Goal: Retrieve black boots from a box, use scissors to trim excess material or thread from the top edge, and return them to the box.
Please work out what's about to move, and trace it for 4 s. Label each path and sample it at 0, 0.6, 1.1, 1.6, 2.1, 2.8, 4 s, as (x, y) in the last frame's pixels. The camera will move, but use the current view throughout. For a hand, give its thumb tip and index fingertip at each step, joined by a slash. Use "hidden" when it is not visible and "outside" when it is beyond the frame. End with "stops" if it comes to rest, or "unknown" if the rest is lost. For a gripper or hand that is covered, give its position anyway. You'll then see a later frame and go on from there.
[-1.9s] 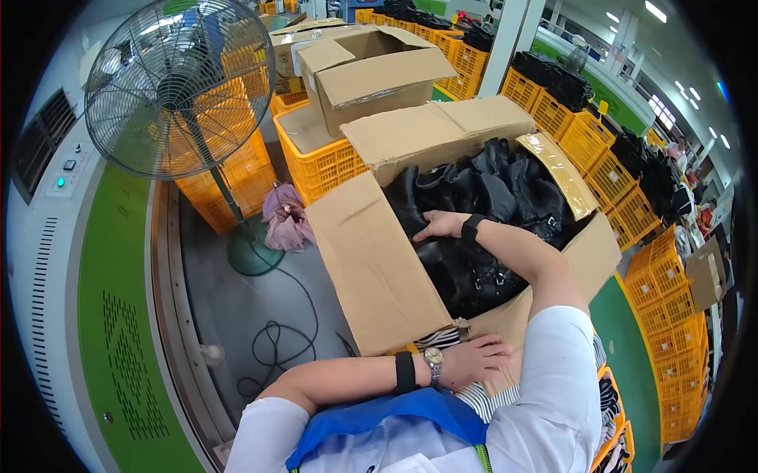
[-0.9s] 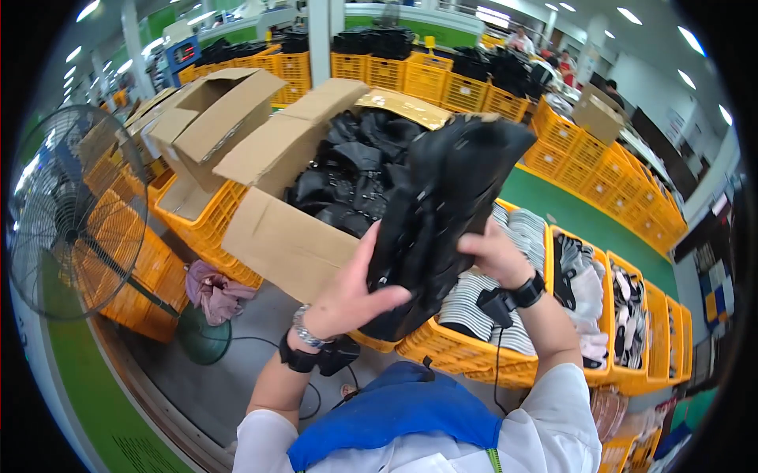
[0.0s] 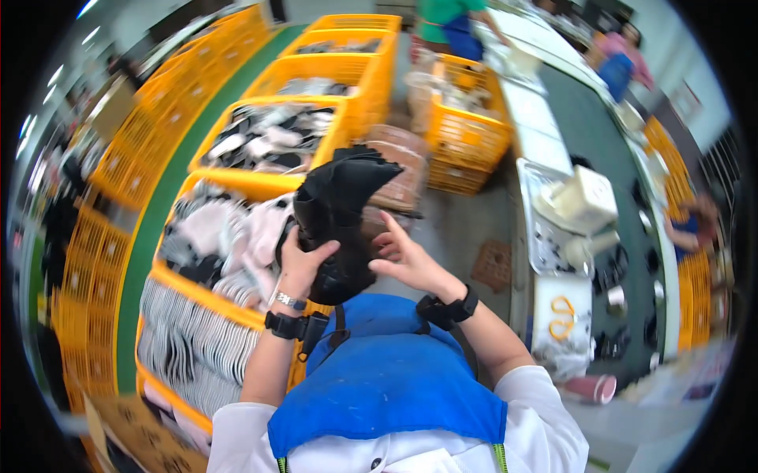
bunch of black boot uppers: (335, 222) (460, 175) (503, 217) (511, 223) (507, 232) (505, 233) (533, 206)
yellow-handled scissors: (565, 318) (565, 318) (570, 310) (573, 299) (552, 278) (549, 277) (569, 290)
left hand: (336, 247)/(318, 225) (445, 173)/(447, 153) (502, 210)/(509, 210) (508, 216)/(513, 222) (502, 219)/(507, 229) (504, 224)/(509, 235) (516, 190)/(535, 185)
right hand: (377, 267)/(386, 217) (560, 320)/(572, 322) (559, 314)/(574, 329) (558, 297)/(572, 295) (535, 282)/(543, 273) (532, 280)/(543, 271) (554, 292)/(563, 292)

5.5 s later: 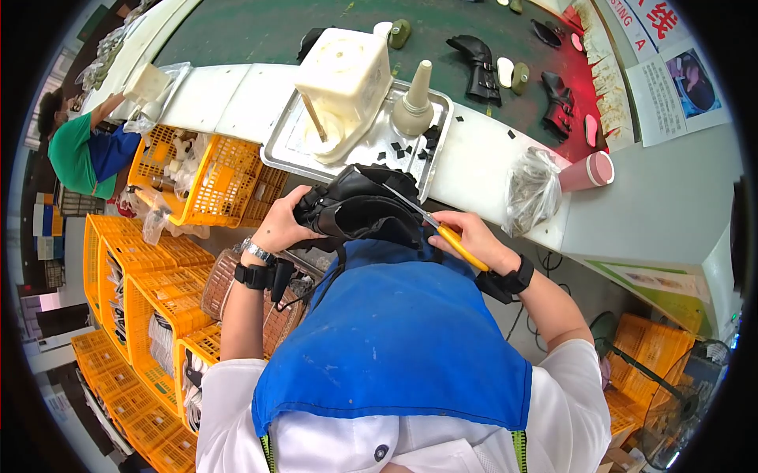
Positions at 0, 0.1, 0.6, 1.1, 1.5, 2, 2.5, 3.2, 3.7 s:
bunch of black boot uppers: (359, 208) (360, 207) (364, 205) (347, 190) (271, 157) (283, 156) (311, 218) (337, 284) (343, 215)
yellow-handled scissors: (441, 229) (442, 229) (446, 222) (473, 188) (445, 189) (421, 209) (456, 185) (369, 239) (394, 214)
left hand: (324, 235)/(319, 197) (325, 234)/(320, 195) (329, 231)/(326, 190) (313, 220)/(300, 182) (239, 171)/(264, 149) (246, 178)/(271, 158) (267, 202)/(293, 195) (323, 277)/(319, 245) (338, 257)/(325, 224)
right hand: (430, 244)/(427, 226) (432, 243)/(429, 225) (433, 239)/(427, 212) (456, 198)/(454, 177) (430, 201)/(430, 180) (405, 219)/(415, 188) (438, 192)/(442, 159) (368, 260)/(342, 237) (362, 221)/(359, 197)

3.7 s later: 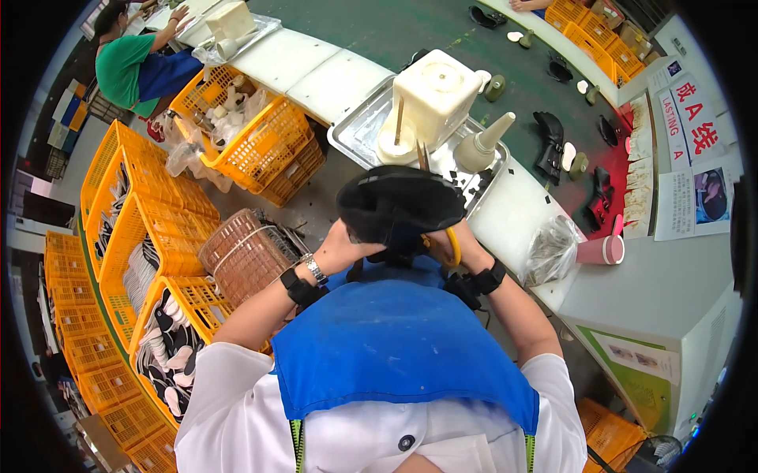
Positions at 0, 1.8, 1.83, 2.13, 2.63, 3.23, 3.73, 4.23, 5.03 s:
bunch of black boot uppers: (398, 215) (411, 221) (411, 221) (410, 220) (412, 222) (406, 219) (247, 177) (301, 195) (556, 465)
yellow-handled scissors: (443, 231) (482, 259) (482, 259) (481, 258) (480, 254) (494, 245) (518, 212) (517, 220) (517, 220)
left hand: (380, 251)/(378, 217) (389, 226)/(395, 204) (389, 226)/(395, 204) (389, 224)/(394, 203) (391, 227)/(395, 207) (383, 223)/(387, 204) (200, 181)/(221, 166) (258, 195)/(295, 184) (559, 433)/(578, 431)
right hand: (413, 227)/(417, 205) (465, 273)/(459, 257) (465, 273)/(460, 255) (464, 272)/(460, 254) (461, 267)/(458, 245) (477, 253)/(475, 235) (510, 218)/(526, 212) (454, 273)/(460, 258) (538, 448)/(554, 450)

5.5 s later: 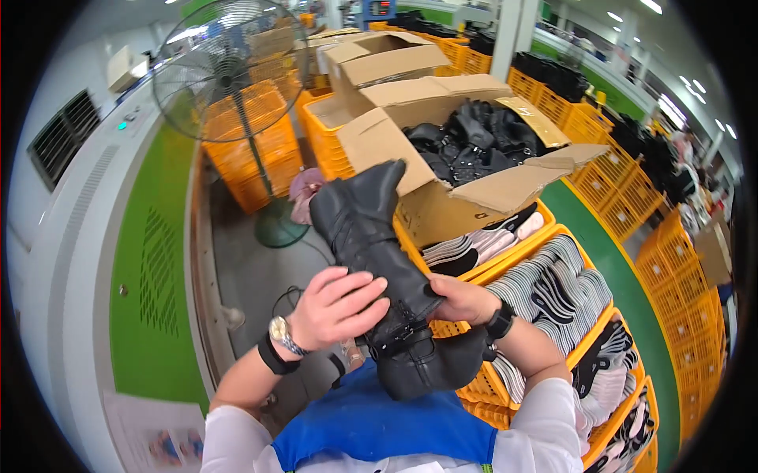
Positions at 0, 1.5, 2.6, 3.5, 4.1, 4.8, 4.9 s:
bunch of black boot uppers: (385, 278) (433, 152) (431, 142) stops
bunch of black buckled boot uppers: hidden (501, 131) (501, 131) (501, 131) (502, 133) (561, 70) (567, 76)
left hand: (365, 306)/(379, 301) (416, 217)/(427, 186) (416, 224)/(425, 194) (415, 221)/(422, 190) (415, 221)/(423, 190) (417, 210)/(429, 177) (415, 206)/(426, 172)
right hand: (430, 274)/(392, 278) (426, 170)/(424, 162) (477, 152)/(494, 140) (486, 172)/(497, 144) (493, 154)/(500, 150) (571, 94)/(574, 90) (579, 99)/(581, 95)

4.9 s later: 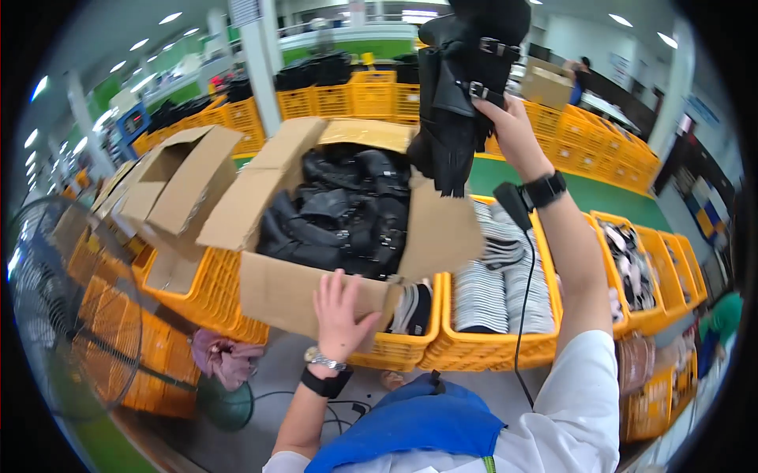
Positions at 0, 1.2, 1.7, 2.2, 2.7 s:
bunch of black buckled boot uppers: (464, 89) (669, 419) (663, 442) hidden hidden
left hand: (377, 315)/(360, 280) (641, 422)/(649, 413) (644, 435)/(647, 438) (652, 447)/(648, 452) unknown
right hand: (477, 104)/(470, 95) (630, 430)/(634, 424) outside outside unknown

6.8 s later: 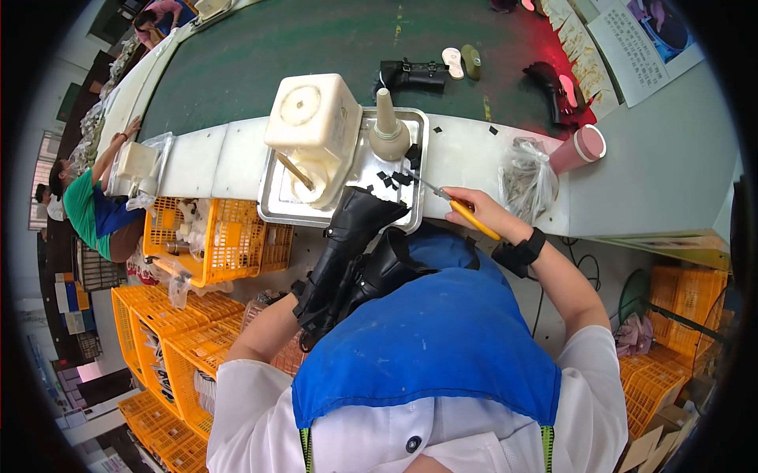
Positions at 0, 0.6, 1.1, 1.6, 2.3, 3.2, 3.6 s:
yellow-handled scissors: (456, 206) (454, 183) (432, 216) (428, 225) (441, 229) (421, 222) (422, 226)
bunch of black buckled boot uppers: hidden (302, 240) (341, 253) (374, 259) (382, 250) (352, 253) (367, 255)
right hand: (446, 220)/(439, 196) (443, 198)/(439, 176) (429, 222)/(414, 195) (430, 230)/(416, 206) (443, 233)/(436, 214) (425, 228)/(411, 204) (424, 231)/(415, 208)

